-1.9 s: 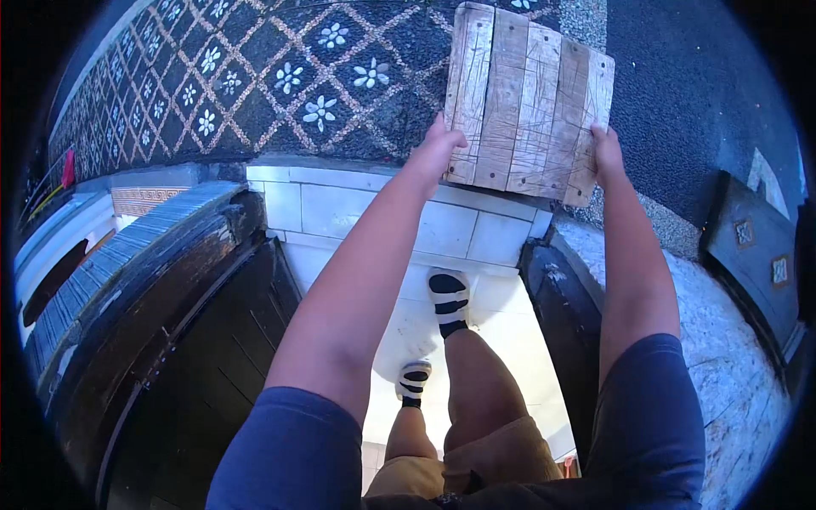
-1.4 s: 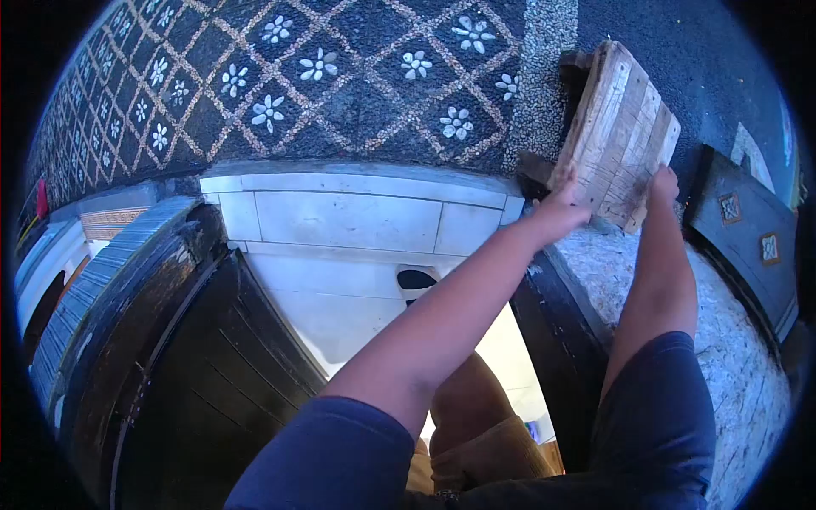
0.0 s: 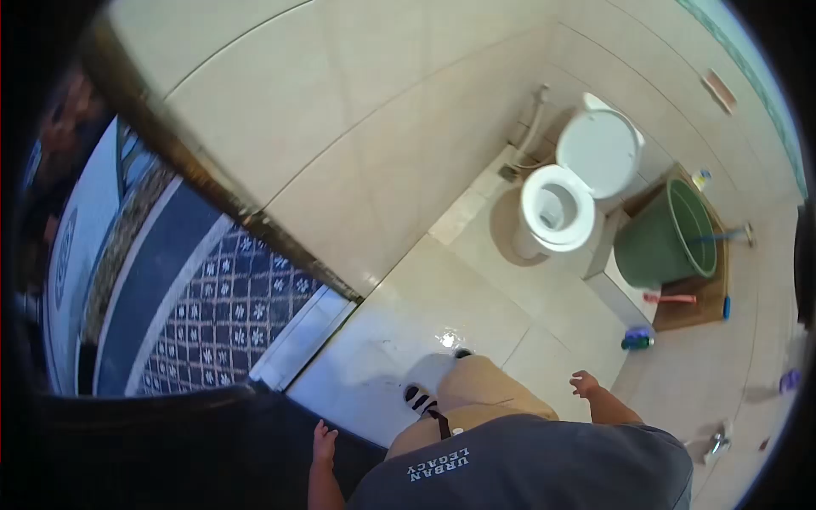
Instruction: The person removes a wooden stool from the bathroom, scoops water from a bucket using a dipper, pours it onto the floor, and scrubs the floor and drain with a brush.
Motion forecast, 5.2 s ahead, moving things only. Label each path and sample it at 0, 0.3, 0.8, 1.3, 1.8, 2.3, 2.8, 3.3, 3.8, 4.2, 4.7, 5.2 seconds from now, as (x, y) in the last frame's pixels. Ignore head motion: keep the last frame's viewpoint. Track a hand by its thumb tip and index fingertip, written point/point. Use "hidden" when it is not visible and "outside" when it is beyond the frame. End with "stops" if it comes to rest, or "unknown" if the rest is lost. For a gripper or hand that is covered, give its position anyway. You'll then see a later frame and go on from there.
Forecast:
pale plastic water dipper: hidden hidden (673, 242) (673, 242) (676, 234) (638, 255) (636, 250) (687, 214) (666, 195) (513, 312) (320, 406) (309, 387)
left hand: (337, 432)/(322, 422) (375, 405)/(356, 390) (559, 310)/(548, 292) (623, 204)/(622, 192) (687, 218)/(690, 208) (679, 220)/(680, 216) (678, 218)/(679, 213) (681, 215)/(684, 204) (557, 412)/(546, 404) outside outside/(351, 507) outside/(329, 504)
right hand: (570, 383)/(574, 376) (592, 406)/(592, 400) (658, 364)/(657, 360) (684, 302)/(685, 298) (679, 236)/(678, 234) (640, 244)/(640, 240) (648, 254)/(648, 254) (695, 225)/(694, 229) (678, 211)/(676, 217) (546, 309)/(550, 313) (339, 410)/(344, 413) (318, 396)/(324, 400)

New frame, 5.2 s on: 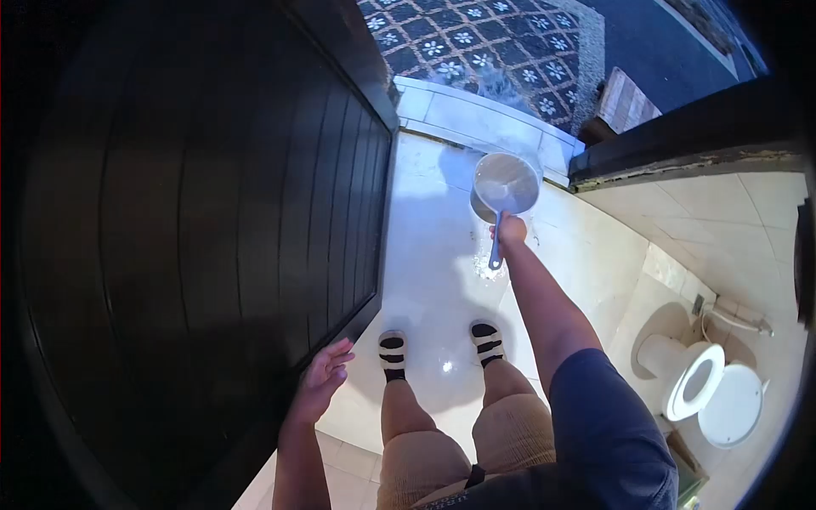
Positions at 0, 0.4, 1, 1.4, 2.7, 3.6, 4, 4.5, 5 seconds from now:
pale plastic water dipper: (505, 187) (428, 217) (484, 295) (519, 335) outside (657, 502) (653, 477) outside outside
left hand: (349, 372)/(347, 343) (343, 362)/(347, 342) (369, 364)/(375, 349) (419, 383)/(426, 367) (710, 476)/(709, 470) outside (682, 506)/(681, 507) outside (681, 497)/(680, 492)
right hand: (503, 210)/(496, 220) (438, 239)/(425, 254) (480, 323)/(473, 320) (515, 362)/(507, 366) outside (650, 505)/(649, 504) (651, 479)/(650, 477) outside outside

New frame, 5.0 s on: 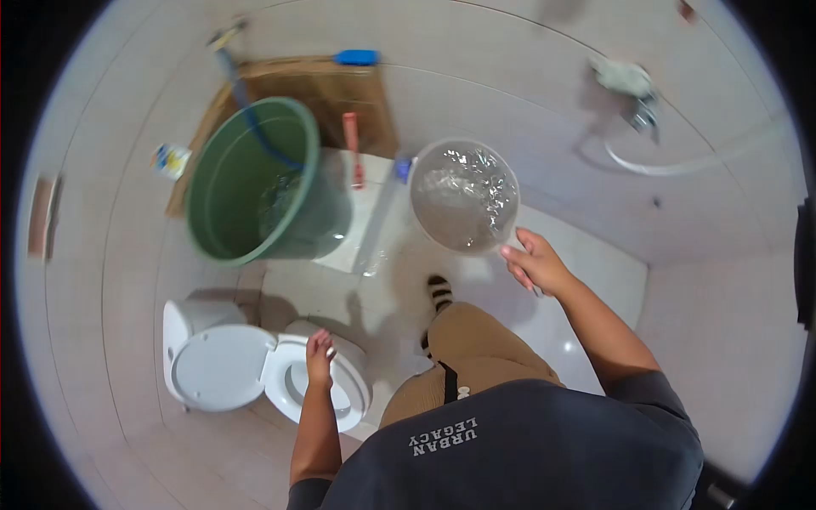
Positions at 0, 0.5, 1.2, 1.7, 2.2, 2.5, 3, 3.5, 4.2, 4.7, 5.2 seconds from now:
pale plastic water dipper: (465, 196) (649, 356) (596, 311) (551, 265) (494, 209) (468, 197) (475, 206) (507, 269) (499, 225) (239, 167) (292, 208)
left hand: (324, 337)/(322, 330) (459, 338)/(455, 330) (528, 364)/(524, 359) (508, 361)/(507, 358) (462, 352)/(472, 349) (453, 350)/(465, 346) (462, 356)/(472, 350) (377, 367)/(383, 355) (284, 334)/(283, 321) (248, 212)/(244, 205) (249, 218)/(244, 217)
right hand: (504, 250)/(506, 251) (640, 378)/(638, 382) (602, 330)/(603, 329) (565, 281)/(565, 281) (504, 226)/(507, 222) (482, 215)/(480, 209) (487, 236)/(487, 228) (518, 298)/(519, 294) (501, 262)/(505, 256) (272, 167)/(270, 164) (309, 214)/(307, 213)

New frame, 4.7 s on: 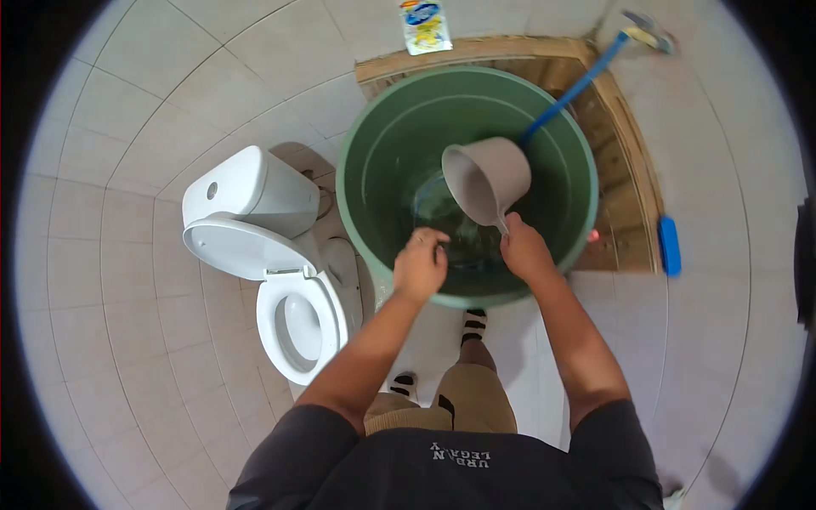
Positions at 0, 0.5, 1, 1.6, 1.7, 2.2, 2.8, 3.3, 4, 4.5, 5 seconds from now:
pale plastic water dipper: (487, 180) (461, 207) (448, 208) (448, 208) (448, 208) hidden hidden hidden hidden hidden hidden
pink long-handled scrub brush: (593, 236) hidden hidden (543, 241) (536, 240) (494, 360) (417, 386) (397, 358) (389, 316) (380, 271) (402, 402)
left hand: (438, 250)/(443, 240) (430, 245)/(427, 236) (388, 276)/(384, 257) (420, 487)/(410, 480) (432, 486)/(423, 480) (479, 453)/(473, 445) (474, 461)/(471, 455) (473, 451)/(471, 445) (487, 428)/(482, 423) (465, 422)/(459, 417) (447, 426)/(448, 417)
right hand: (510, 238)/(512, 227) (466, 233)/(465, 226) (589, 184)/(580, 185) (571, 245)/(565, 224) (569, 240)/(564, 222) (526, 353)/(527, 346) (433, 381)/(435, 378) (415, 354)/(409, 352) (409, 318)/(406, 314) (392, 289)/(387, 283) (406, 390)/(405, 390)

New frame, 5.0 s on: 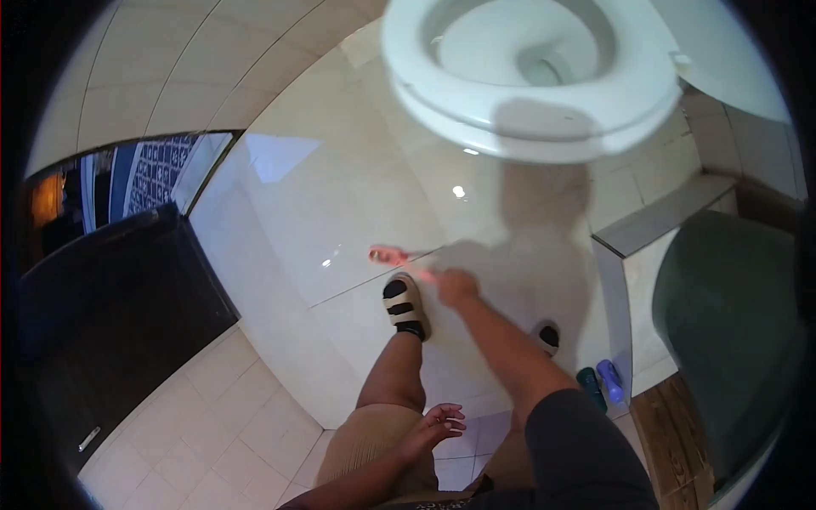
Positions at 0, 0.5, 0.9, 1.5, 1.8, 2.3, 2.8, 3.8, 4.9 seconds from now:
pink long-handled scrub brush: (411, 266) (335, 205) (288, 287) (306, 124) (273, 144) (326, 46) (372, 24) outside outside
left hand: (450, 425)/(458, 408) (328, 402)/(352, 393) (275, 364)/(289, 355) (261, 206)/(278, 208) (288, 140)/(305, 152) (314, 58)/(328, 74) (286, 79)/(308, 87) outside unknown
right hand: (447, 278)/(441, 272) (354, 243)/(365, 224) (306, 290)/(299, 283) (315, 153)/(322, 138) (293, 151)/(295, 146) (332, 68)/(340, 60) (386, 37)/(394, 33) outside outside

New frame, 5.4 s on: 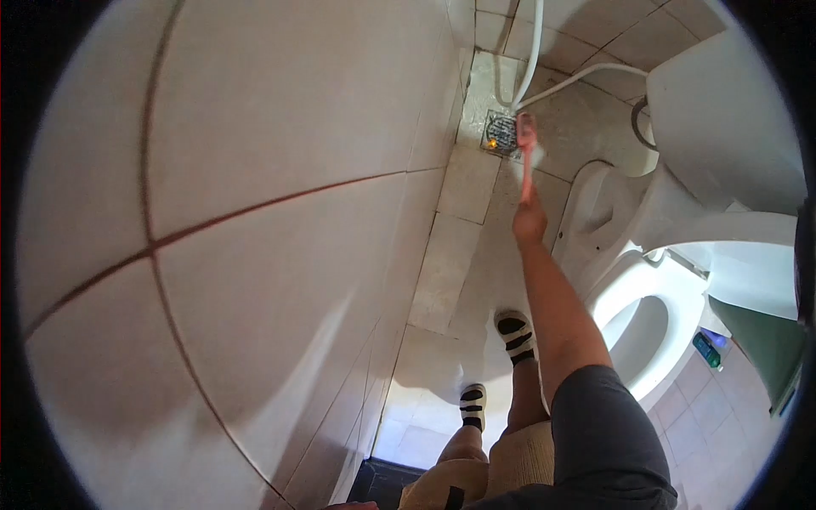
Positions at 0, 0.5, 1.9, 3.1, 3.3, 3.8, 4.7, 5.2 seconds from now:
pink long-handled scrub brush: (527, 163) (526, 165) (542, 237) (473, 252) (453, 283) (480, 255) (507, 255) (538, 209)
right hand: (519, 198)/(529, 184) (518, 200)/(526, 185) (514, 253)/(533, 248) (468, 296)/(477, 276) (468, 311)/(471, 296) (487, 296)/(492, 276) (483, 273)/(485, 268) (515, 230)/(531, 224)

